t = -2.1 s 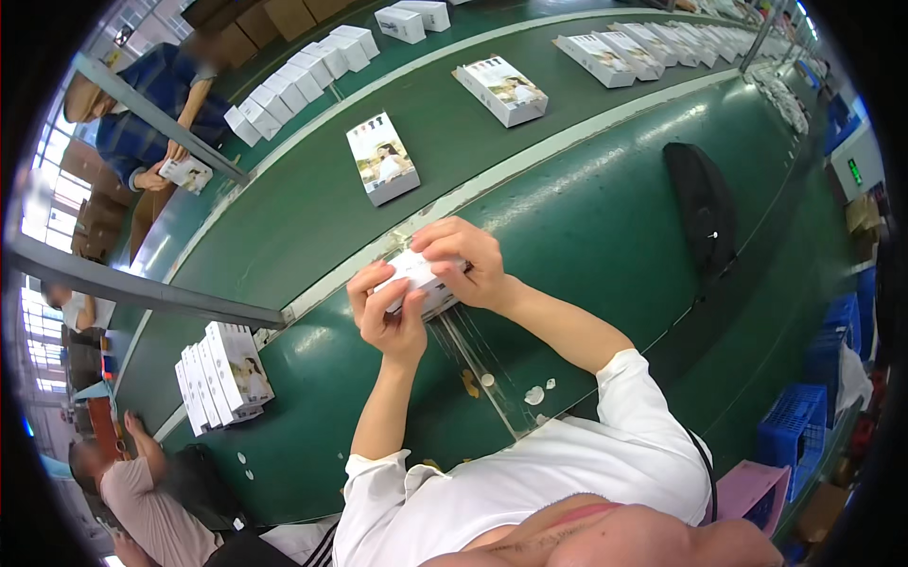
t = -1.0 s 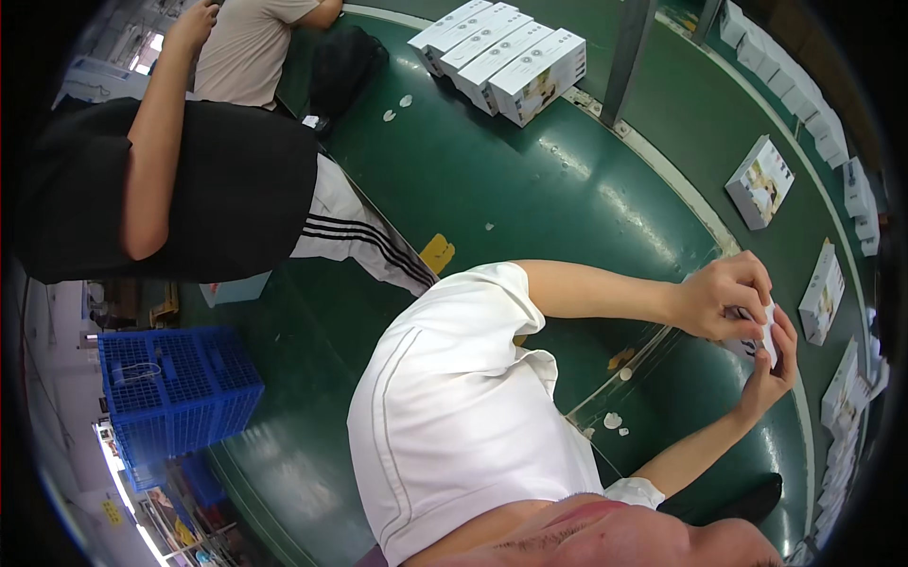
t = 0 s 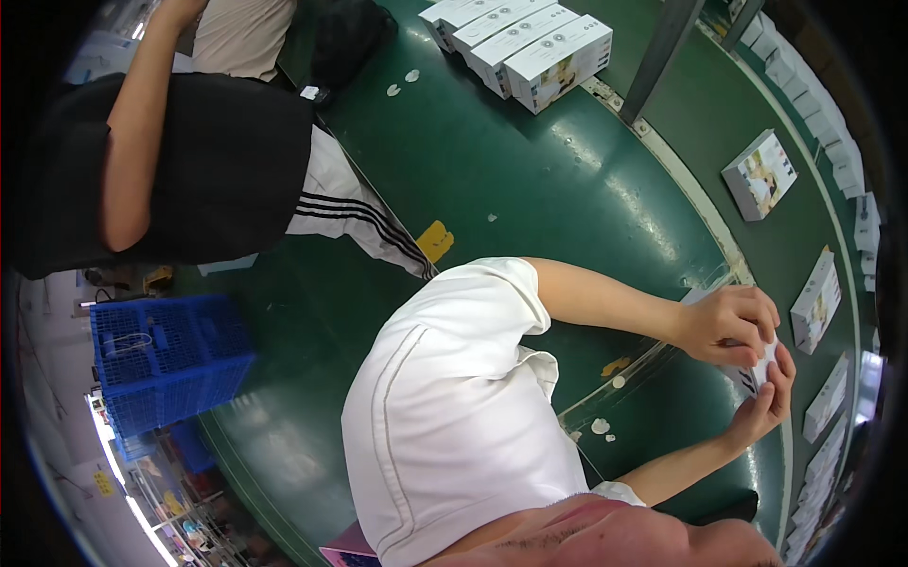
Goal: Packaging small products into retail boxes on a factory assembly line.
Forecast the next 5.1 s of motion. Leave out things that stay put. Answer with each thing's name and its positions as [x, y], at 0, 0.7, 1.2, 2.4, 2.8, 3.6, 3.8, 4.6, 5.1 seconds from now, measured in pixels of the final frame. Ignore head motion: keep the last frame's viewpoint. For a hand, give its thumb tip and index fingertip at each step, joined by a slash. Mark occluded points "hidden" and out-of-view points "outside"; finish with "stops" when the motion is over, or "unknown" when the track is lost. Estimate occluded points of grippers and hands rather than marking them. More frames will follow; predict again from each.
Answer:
white printed retail box: [752, 361] [756, 348] [734, 337] [492, 32] stops
white printed retail box: [759, 174] [759, 174] [759, 174] [759, 174] [684, 83] [745, 309] [754, 329] [737, 338] [744, 352]
left hand: [751, 372]/[751, 356] [750, 336]/[790, 303] [694, 341]/[731, 287] [758, 206]/[764, 165] [713, 115]/[682, 61] [756, 363]/[788, 278] [757, 348]/[783, 292] [739, 363]/[745, 342] [749, 373]/[751, 361]
right hand: [768, 385]/[768, 365] [767, 369]/[801, 327] [761, 367]/[794, 309] [728, 293]/[725, 280] [708, 285]/[701, 277] [784, 377]/[801, 340] [779, 394]/[793, 351] [755, 364]/[766, 346] [763, 373]/[771, 354]

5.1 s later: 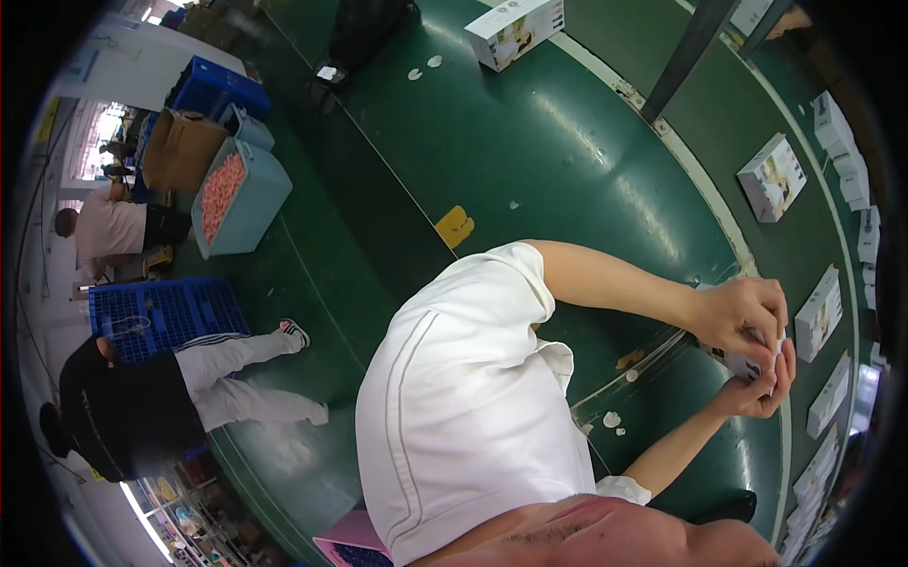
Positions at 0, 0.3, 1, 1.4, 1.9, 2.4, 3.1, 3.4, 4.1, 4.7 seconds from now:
white printed retail box: [752, 352] [751, 350] [756, 347] [758, 334] [755, 337] [740, 320] [557, 42] [552, 27] [538, 33] [538, 33]
white printed retail box: [772, 177] [772, 177] [772, 177] [772, 177] [772, 177] [772, 177] [772, 177] [772, 177] [735, 91] [824, 397]
left hand: [763, 367]/[765, 356] [757, 373]/[760, 354] [747, 359]/[758, 348] [727, 366]/[764, 309] [709, 337]/[747, 284] [688, 323]/[734, 260] [544, 63]/[555, 22] [545, 39]/[554, 5] [698, 77]/[666, 28] [767, 326]/[784, 240]
right hand: [774, 370]/[781, 351] [769, 374]/[777, 352] [771, 378]/[777, 352] [762, 351]/[779, 342] [747, 345]/[771, 326] [757, 348]/[790, 325] [777, 331]/[796, 317] [774, 321]/[792, 311] [794, 342]/[810, 340] [793, 371]/[801, 307]

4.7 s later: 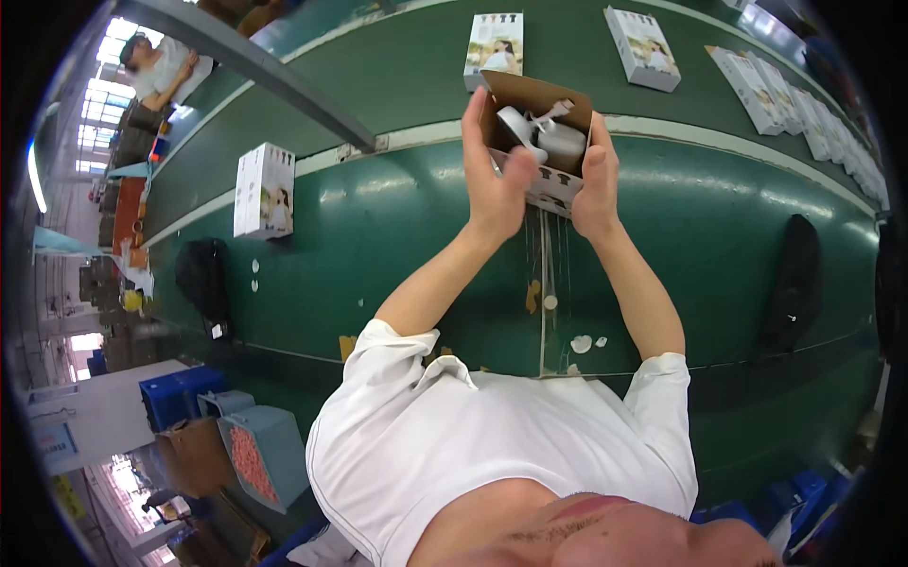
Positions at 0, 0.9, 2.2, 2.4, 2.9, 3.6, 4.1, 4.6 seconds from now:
white printed retail box: [539, 145] [549, 188] [557, 176] [552, 182] [526, 190] [518, 191] [497, 192] [269, 200]
left hand: [536, 161]/[486, 94] [525, 197]/[503, 175] [536, 223]/[510, 201] [538, 218]/[515, 201] [554, 221]/[516, 143] [558, 222]/[527, 143] [547, 231]/[514, 147] [302, 208]/[265, 195]
right hand: [608, 143]/[568, 97] [539, 204]/[520, 173] [546, 212]/[533, 186] [549, 208]/[539, 186] [528, 193]/[530, 151] [534, 194]/[541, 159] [538, 181]/[529, 139] [565, 114]/[558, 95]

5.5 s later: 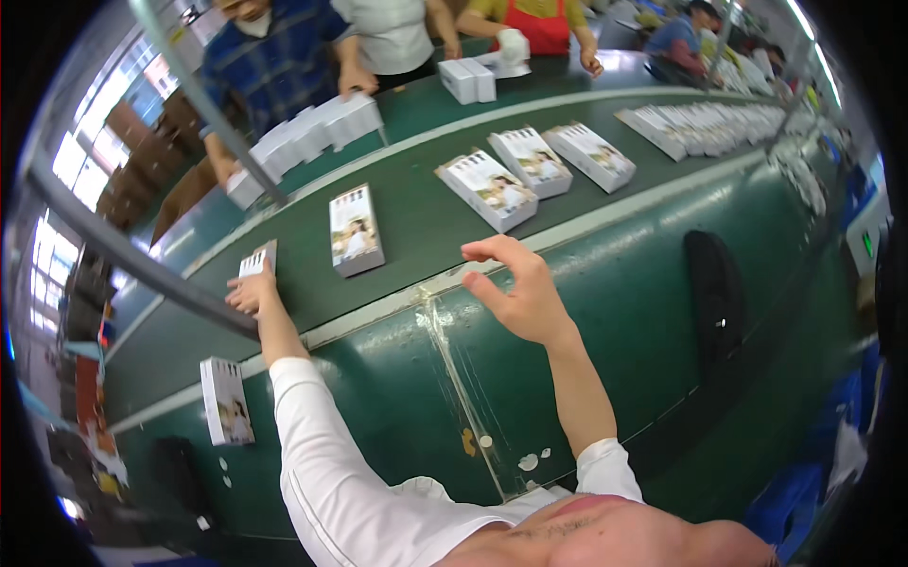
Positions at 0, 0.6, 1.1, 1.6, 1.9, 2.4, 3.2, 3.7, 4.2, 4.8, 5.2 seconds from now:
white printed retail box: [258, 269] [297, 253] [273, 215] [435, 296] [434, 334] [422, 342] [444, 338] [279, 377] [240, 375] [238, 390] [238, 390]
white printed retail box: [488, 190] [488, 190] [488, 190] [488, 190] [488, 190] [488, 190] [488, 190] [488, 190] [488, 190] [488, 190] [382, 226]
left hand: [268, 258]/[231, 286] [312, 243]/[276, 251] [294, 207]/[250, 234] [403, 307]/[378, 263] [392, 330]/[393, 308] [420, 365]/[395, 344] [464, 362]/[415, 318] [307, 407]/[269, 391] [259, 399]/[228, 382] [393, 259]/[361, 232] [418, 222]/[351, 213]
right hand: [469, 278]/[471, 253] [460, 276]/[462, 256] [474, 273]/[473, 253] [475, 280]/[439, 255] [459, 321]/[434, 293] [438, 372]/[416, 344] [462, 347]/[448, 328] [512, 301]/[505, 264] [512, 298]/[503, 277] [567, 235]/[562, 217] [598, 222]/[594, 204]

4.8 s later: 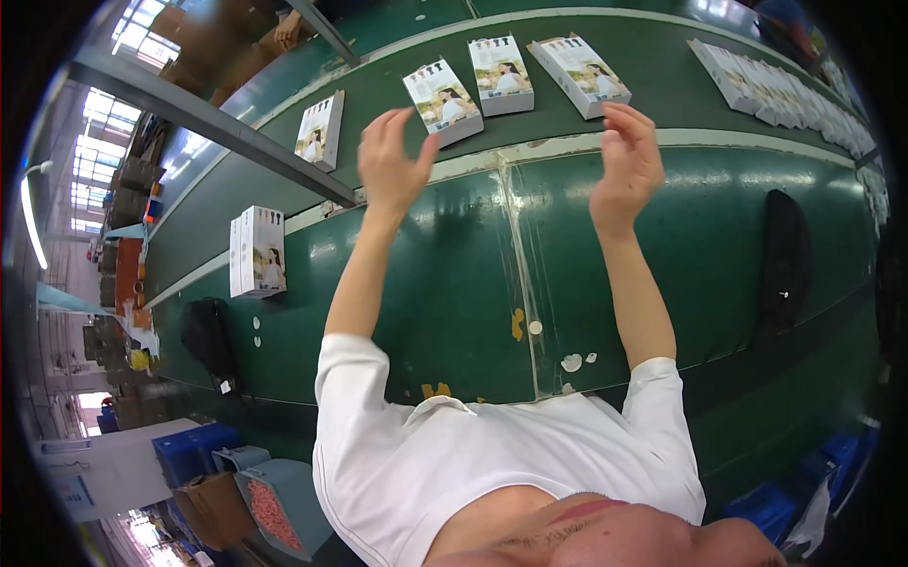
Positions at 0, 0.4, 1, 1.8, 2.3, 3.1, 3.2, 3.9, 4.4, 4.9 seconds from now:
white printed retail box: [443, 102] [430, 108] [426, 99] [454, 207] [471, 205] [516, 205] [523, 203] [518, 209] [467, 216] [270, 252]
left hand: [432, 137]/[402, 109] [467, 109]/[400, 96] [490, 148]/[389, 115] [449, 197]/[429, 176] [466, 207]/[451, 202] [475, 209]/[479, 201] [470, 196]/[473, 182] [499, 189]/[482, 145] [450, 255]/[416, 207] [284, 265]/[247, 247]
right hand: [606, 133]/[603, 114] [641, 128]/[639, 109] [580, 135]/[580, 108] [497, 195]/[487, 170] [479, 210]/[468, 191] [517, 195]/[505, 190] [527, 192]/[517, 163] [533, 195]/[517, 162] [547, 170]/[536, 127] [575, 126]/[576, 157]

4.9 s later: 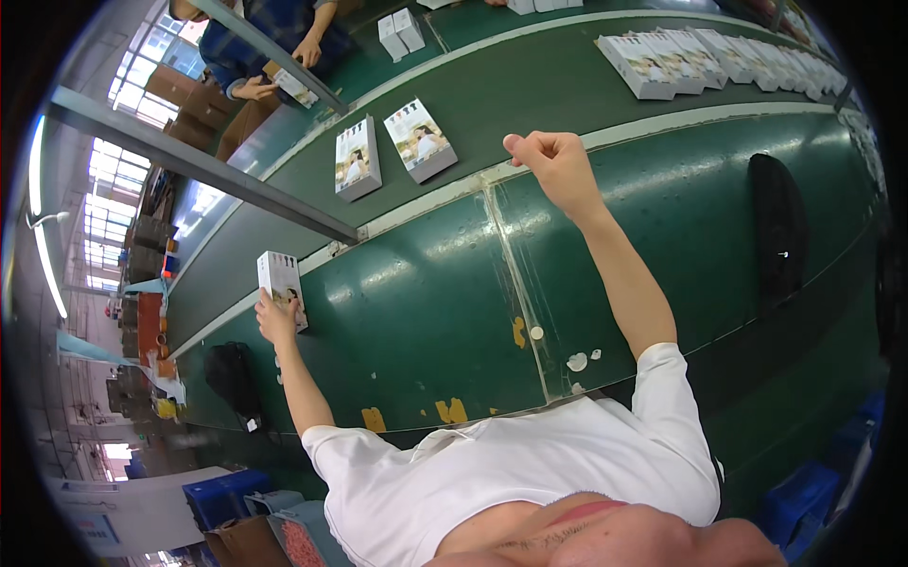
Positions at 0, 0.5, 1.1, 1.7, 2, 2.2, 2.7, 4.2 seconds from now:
white printed retail box: [420, 139] [420, 139] [402, 118] [484, 191] [476, 197] [472, 200] [478, 212] [476, 216]
left hand: [296, 302]/[262, 288] [420, 168]/[385, 149] [439, 140]/[383, 128] [461, 182]/[446, 155] [457, 194]/[445, 159] [453, 201]/[435, 167] [468, 221]/[452, 210] [485, 233]/[464, 224]
right hand: [513, 140]/[522, 167] [557, 113]/[526, 122] [544, 121]/[540, 103] [526, 156]/[502, 144] [496, 184]/[483, 162] [487, 199]/[469, 171] [483, 222]/[463, 199] [494, 210]/[463, 194]

